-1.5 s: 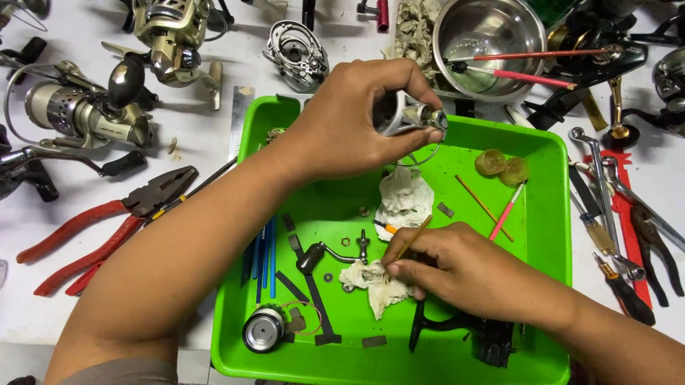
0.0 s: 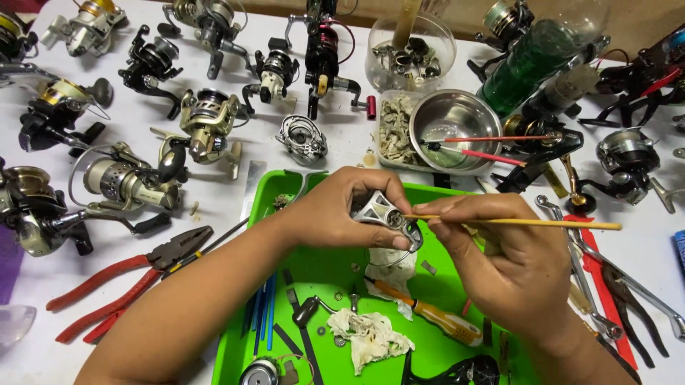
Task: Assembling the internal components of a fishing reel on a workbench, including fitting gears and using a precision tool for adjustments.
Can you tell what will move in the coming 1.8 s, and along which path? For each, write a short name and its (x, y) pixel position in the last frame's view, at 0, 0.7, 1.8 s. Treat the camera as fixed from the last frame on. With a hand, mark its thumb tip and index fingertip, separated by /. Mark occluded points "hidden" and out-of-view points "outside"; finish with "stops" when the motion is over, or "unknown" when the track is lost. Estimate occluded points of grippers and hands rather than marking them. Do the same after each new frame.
thin yellow-handled brush: (514, 221) (501, 254) (507, 260)
right hand: (437, 226)/(450, 215) (428, 237)/(433, 231) (431, 248)/(438, 239)

